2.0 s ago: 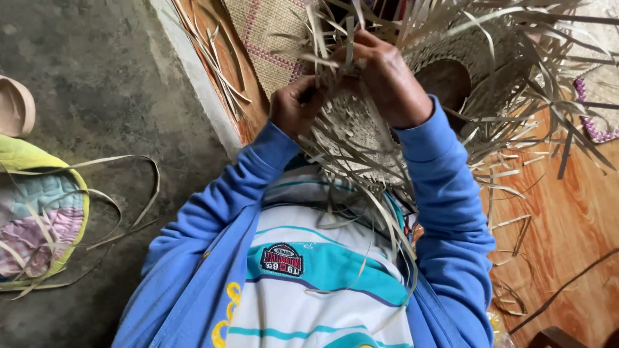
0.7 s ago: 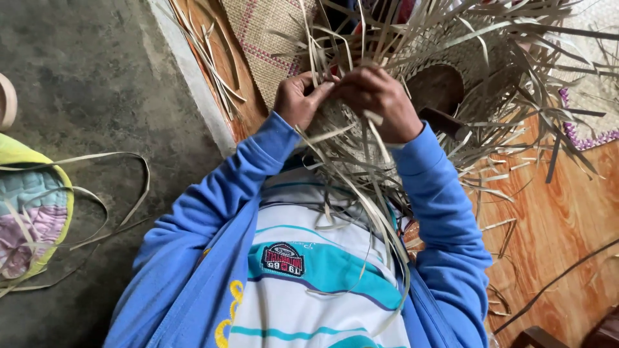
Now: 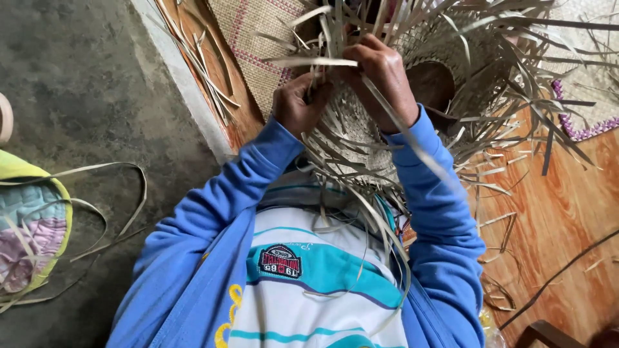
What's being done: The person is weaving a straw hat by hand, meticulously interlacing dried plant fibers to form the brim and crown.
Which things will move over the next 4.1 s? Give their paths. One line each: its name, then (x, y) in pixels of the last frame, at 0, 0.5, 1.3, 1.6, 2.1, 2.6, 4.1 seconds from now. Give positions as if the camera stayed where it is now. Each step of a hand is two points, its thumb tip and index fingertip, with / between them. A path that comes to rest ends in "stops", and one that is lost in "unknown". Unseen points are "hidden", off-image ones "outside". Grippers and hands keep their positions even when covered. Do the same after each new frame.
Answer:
partly woven straw hat: (416, 87) (416, 86) (421, 88) (418, 84) (420, 82) (421, 84) (433, 89)
left hand: (334, 88)/(331, 83) (337, 84)/(336, 90) (342, 83)/(341, 73) (338, 81)/(336, 77) (342, 76)/(337, 73) (340, 78)/(340, 73) (345, 81)/(338, 77)
right hand: (337, 69)/(342, 61) (342, 97)/(339, 97) (346, 74)/(349, 68) (350, 94)/(344, 86) (355, 59)/(352, 45) (350, 88)/(347, 81) (364, 80)/(366, 82)

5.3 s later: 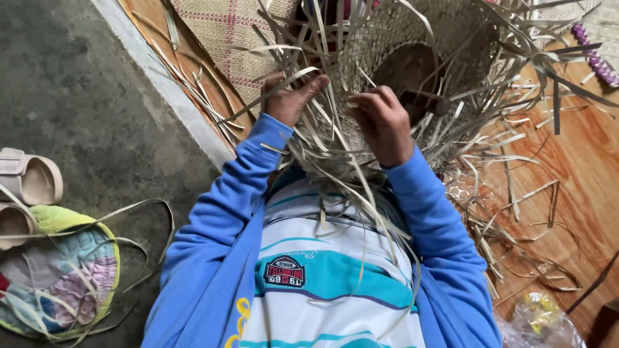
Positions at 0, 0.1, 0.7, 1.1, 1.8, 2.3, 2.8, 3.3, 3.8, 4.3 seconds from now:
partly woven straw hat: (404, 77) (405, 77) (397, 78) (402, 87) (409, 112) (410, 113) (406, 108) (411, 95) (399, 93) (413, 99)
left hand: (325, 80)/(313, 79) (324, 80)/(311, 84) (310, 88)/(300, 85) (322, 84)/(314, 87) (329, 84)/(320, 80) (329, 85)/(317, 82) (323, 85)/(312, 81) (330, 91)/(310, 91) (251, 56)/(270, 77) (148, 118)/(137, 106)
right hand: (345, 114)/(348, 105) (329, 126)/(320, 113) (359, 117)/(348, 124) (334, 103)/(338, 128) (371, 140)/(367, 147) (410, 173)/(404, 180) (418, 171)/(415, 173) (387, 136)/(369, 138) (353, 161)/(344, 162) (390, 198)/(387, 197)

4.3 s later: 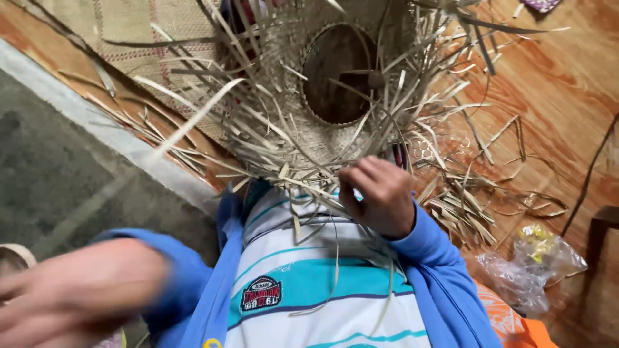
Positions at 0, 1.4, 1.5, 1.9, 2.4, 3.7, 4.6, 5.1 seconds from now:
long dried straw strip: (179, 133) (450, 137) (398, 143) (321, 176) (327, 176) (329, 162) (327, 165) (329, 160)
left hand: (89, 185)/(77, 177) (302, 183)/(301, 185) (304, 177)/(302, 182) (316, 184)/(312, 184) (324, 172)/(320, 171) (323, 162)/(321, 163) (324, 164)/(318, 170) (327, 159)/(324, 162)
right hand: (342, 177)/(338, 178) outside (609, 150)/(580, 149) (326, 181)/(321, 178) (337, 179)/(332, 173) (329, 166)/(326, 159) (334, 171)/(327, 164) (333, 160)/(342, 170)

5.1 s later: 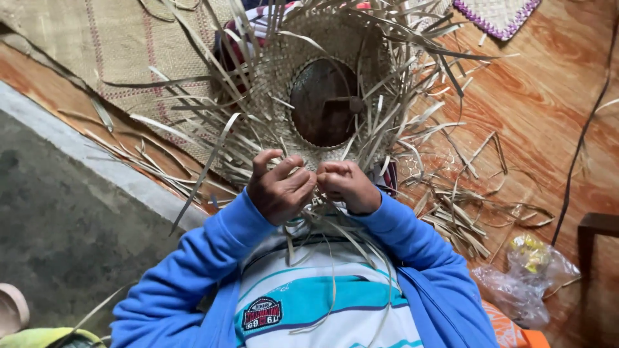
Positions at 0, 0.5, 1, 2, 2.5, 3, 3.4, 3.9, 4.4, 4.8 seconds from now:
long dried straw strip: (316, 176) (314, 175) (311, 174) (261, 107) (243, 149) (240, 143) (237, 138) (242, 142) (235, 149) (243, 141)
left hand: (314, 173)/(311, 177) (336, 187)/(342, 179) (259, 200)/(240, 168) (204, 171)/(200, 172) (220, 167)/(222, 159) (184, 160)/(173, 167) (191, 155)/(209, 155) (241, 145)/(239, 147) (209, 146)/(208, 150) (243, 147)/(238, 145)
right hand: (319, 177)/(328, 186) (426, 110)/(416, 86) (323, 155)/(306, 153) (358, 26)/outside (263, 130)/(259, 128) (200, 57)/(197, 50) (247, 123)/(241, 120) (245, 141)/(248, 134) (246, 133)/(250, 126) (246, 133)/(249, 126)

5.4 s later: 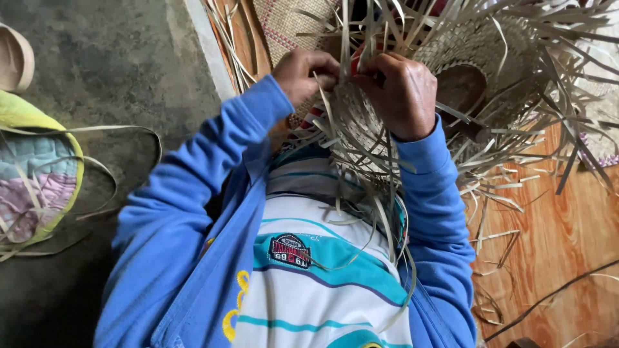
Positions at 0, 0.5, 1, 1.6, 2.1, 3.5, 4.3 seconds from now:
long dried straw strip: (350, 77) (372, 74) (389, 64) (376, 71) (378, 71) hidden hidden
right hand: (358, 81)/(369, 76) (389, 63)/(403, 65) (477, 55)/(482, 59) (369, 84)/(378, 84) (383, 91)/(394, 93) (349, 94)/(341, 82) (348, 69)/(346, 63)

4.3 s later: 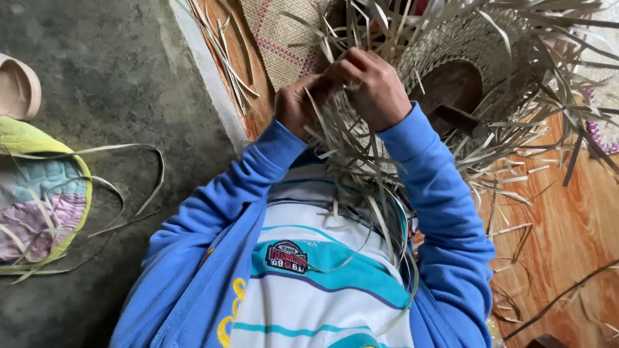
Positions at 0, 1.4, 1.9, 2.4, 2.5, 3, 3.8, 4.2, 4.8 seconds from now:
partly woven straw hat: (435, 92) (432, 92) (434, 92) (431, 95) (431, 94) (435, 93) (439, 98) (439, 102) (449, 104)
left hand: (325, 86)/(331, 77) (331, 85)/(333, 87) (338, 86)/(339, 75) (339, 81)/(336, 87) (338, 80)/(336, 87) (338, 79)/(333, 87) (340, 77)/(328, 88) (354, 82)/(341, 83) (351, 89)/(347, 77)
right hand: (338, 74)/(335, 68) (344, 98)/(337, 86) (349, 73)/(349, 66) (349, 104)/(342, 94) (348, 104)/(346, 95) (355, 49)/(360, 47) (350, 122)/(355, 126) (415, 89)/(418, 93) (360, 100)/(369, 97)

